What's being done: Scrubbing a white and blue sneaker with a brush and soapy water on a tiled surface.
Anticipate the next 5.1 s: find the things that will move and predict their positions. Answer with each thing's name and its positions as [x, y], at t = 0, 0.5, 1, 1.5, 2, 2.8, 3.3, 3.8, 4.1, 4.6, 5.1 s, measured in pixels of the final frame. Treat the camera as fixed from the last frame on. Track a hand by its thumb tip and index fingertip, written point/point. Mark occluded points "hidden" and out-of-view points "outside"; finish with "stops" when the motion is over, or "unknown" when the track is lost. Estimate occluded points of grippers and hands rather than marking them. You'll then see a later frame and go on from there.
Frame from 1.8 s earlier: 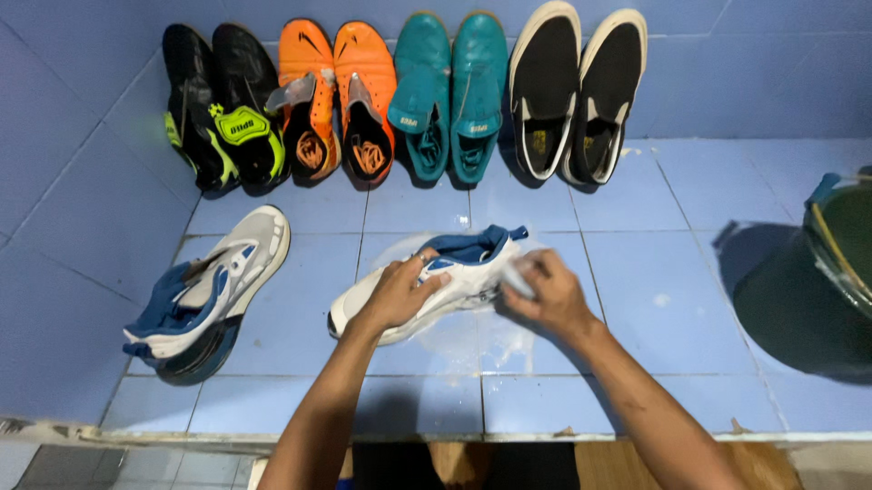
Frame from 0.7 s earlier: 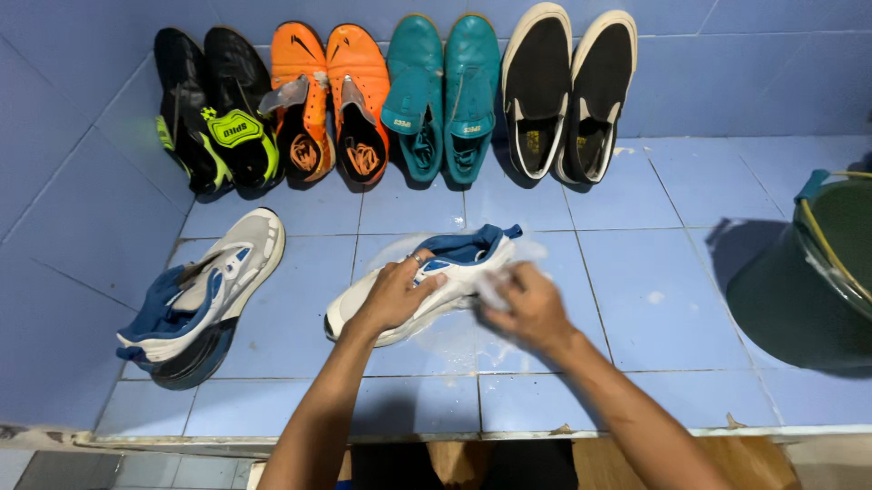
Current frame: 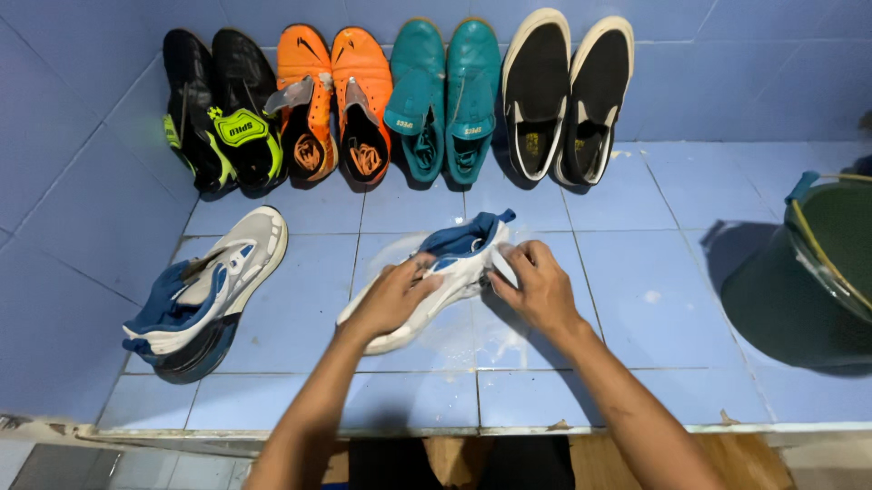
white scrub brush: [503, 268] [461, 297] [467, 266] [477, 256] [476, 266] [447, 308] [476, 264] [460, 292] [459, 301] [486, 271] [466, 299]
right hand: [489, 279]/[502, 258] [451, 298]/[469, 265] [447, 285]/[467, 255] [455, 273]/[472, 255] [457, 275]/[473, 254] [440, 313]/[457, 281] [457, 282]/[477, 260] [449, 306]/[466, 274] [445, 308]/[469, 268] [459, 278]/[488, 249] [447, 301]/[469, 269]

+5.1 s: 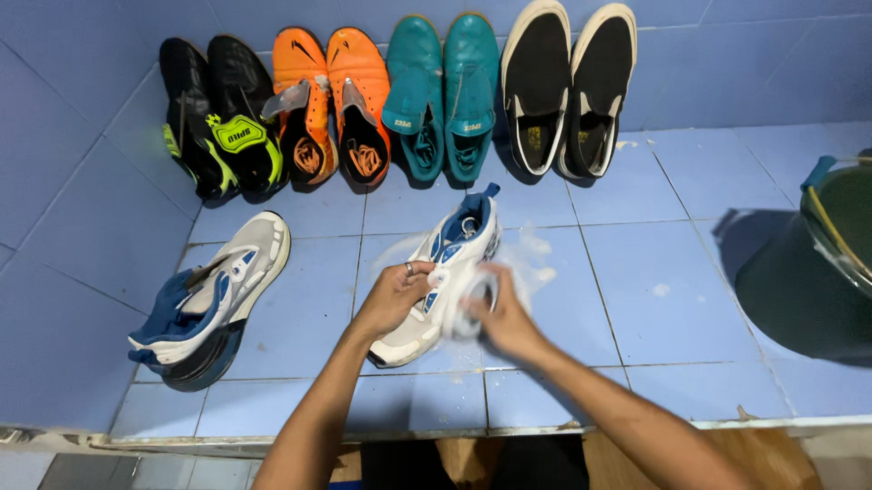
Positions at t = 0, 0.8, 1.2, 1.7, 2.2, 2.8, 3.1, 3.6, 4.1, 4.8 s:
white and blue sneaker: [436, 279] [439, 277] [437, 278] [435, 280] [436, 277] [440, 279] [441, 279] [438, 283] [465, 294] [457, 293]
white scrub brush: [470, 298] [489, 270] [459, 306] [485, 267] [464, 294] [477, 280] [483, 261] [473, 323] [526, 289] [527, 272]
left hand: [436, 282]/[441, 269] [438, 281]/[443, 270] [437, 281]/[442, 269] [436, 280]/[443, 270] [435, 280]/[440, 268] [436, 277]/[442, 266] [435, 278]/[442, 266] [424, 283]/[427, 263] [431, 361]/[423, 323] [445, 324]/[436, 279]
right hand: [450, 301]/[473, 268] [460, 282]/[490, 251] [448, 313]/[472, 277] [468, 269]/[494, 241] [440, 305]/[475, 261] [456, 282]/[489, 252] [459, 277]/[492, 236] [465, 341]/[477, 279] [519, 307]/[529, 256] [521, 301]/[516, 253]

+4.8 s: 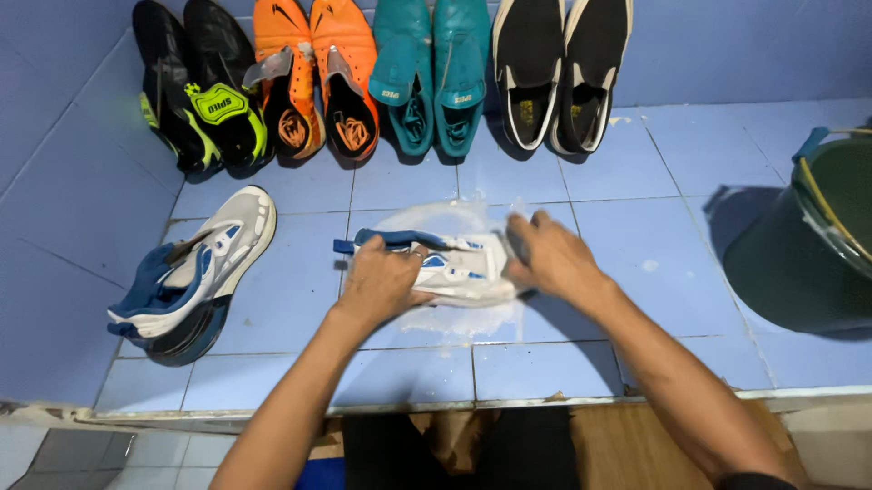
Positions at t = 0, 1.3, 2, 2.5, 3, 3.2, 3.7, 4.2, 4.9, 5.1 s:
white scrub brush: [514, 248] [502, 223] [501, 248] [499, 275] [501, 275] [516, 241] [511, 235] [503, 223] [486, 222] [481, 236]
right hand: [507, 277]/[503, 229] [495, 254]/[490, 211] [503, 269]/[499, 225] [502, 289]/[494, 243] [499, 289]/[496, 245] [506, 275]/[506, 232] [503, 262]/[498, 218] [497, 249]/[491, 204] [483, 245]/[480, 201] [477, 254]/[474, 209]

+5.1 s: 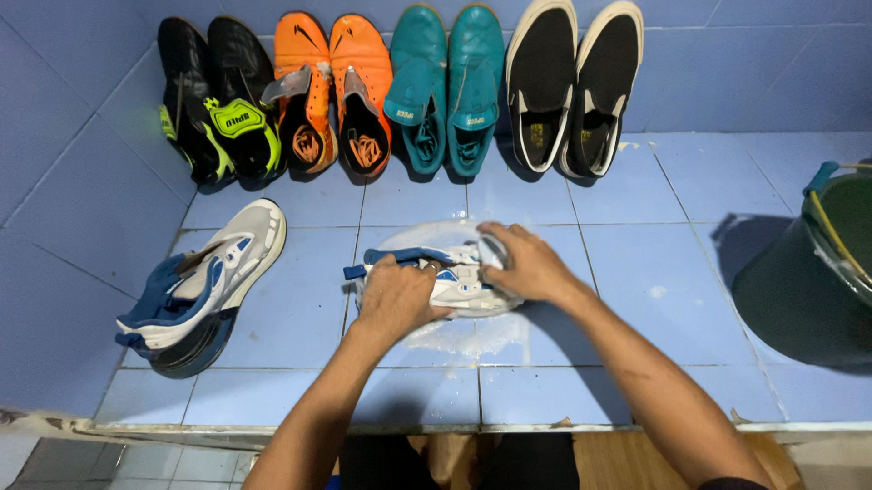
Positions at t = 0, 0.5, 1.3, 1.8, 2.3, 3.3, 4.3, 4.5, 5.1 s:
white scrub brush: [492, 255] [500, 272] [508, 288] [509, 281] [507, 258] [501, 237] [471, 244] [475, 233] [463, 237]
right hand: [487, 273]/[485, 228] [500, 291]/[497, 244] [506, 307]/[503, 258] [508, 302]/[504, 252] [507, 278]/[501, 232] [492, 263]/[490, 215] [466, 265]/[463, 218] [464, 264]/[464, 214] [458, 256]/[454, 214]

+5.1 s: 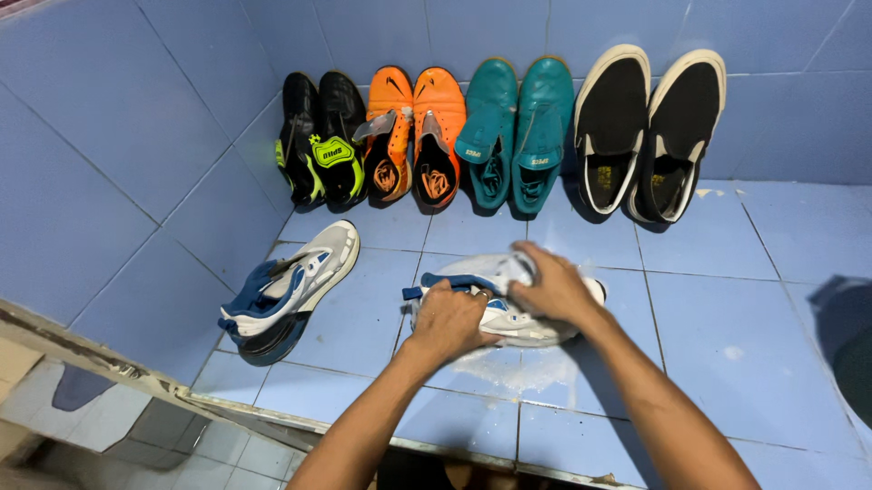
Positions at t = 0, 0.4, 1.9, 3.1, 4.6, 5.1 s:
white scrub brush: [518, 271] [522, 268] [558, 305] [564, 281] [548, 279] [539, 282]
left hand: [497, 339]/[486, 299] [497, 339]/[486, 298] [506, 331]/[493, 301] [504, 317]/[497, 300] stops
right hand: [511, 288]/[511, 248] [513, 289]/[512, 248] [544, 326]/[554, 277] [553, 308]/[554, 265] [538, 301]/[542, 254] [534, 296]/[533, 256]

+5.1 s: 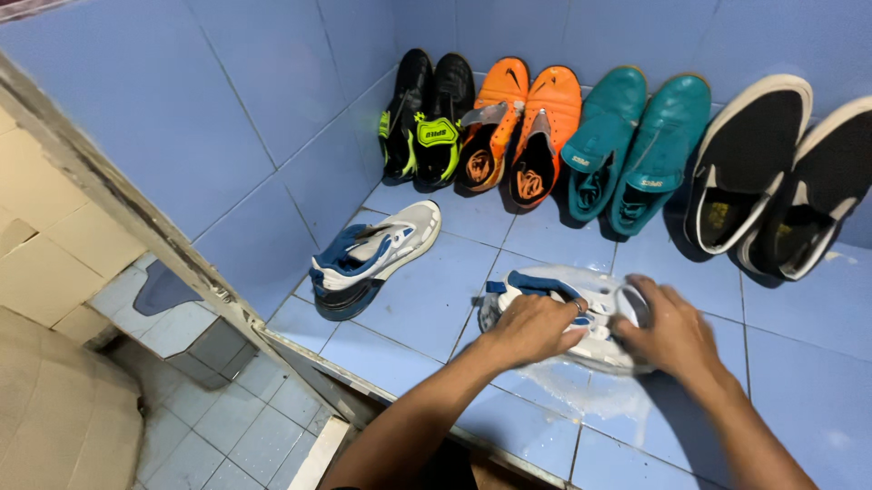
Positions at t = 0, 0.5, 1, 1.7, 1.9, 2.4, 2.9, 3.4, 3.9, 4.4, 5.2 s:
white scrub brush: [629, 306] [622, 306] [628, 324] [668, 328] [636, 347] [675, 323] [648, 339] [649, 329] [652, 356] [612, 368] [666, 308]
right hand: [622, 320]/[628, 278] [609, 318]/[621, 279] [623, 338]/[630, 294] [655, 350]/[662, 303] [631, 367]/[636, 315] [653, 350]/[664, 306] [636, 356]/[646, 306] [634, 356]/[645, 312] [638, 370]/[657, 332] [605, 378]/[624, 346] [646, 333]/[651, 290]

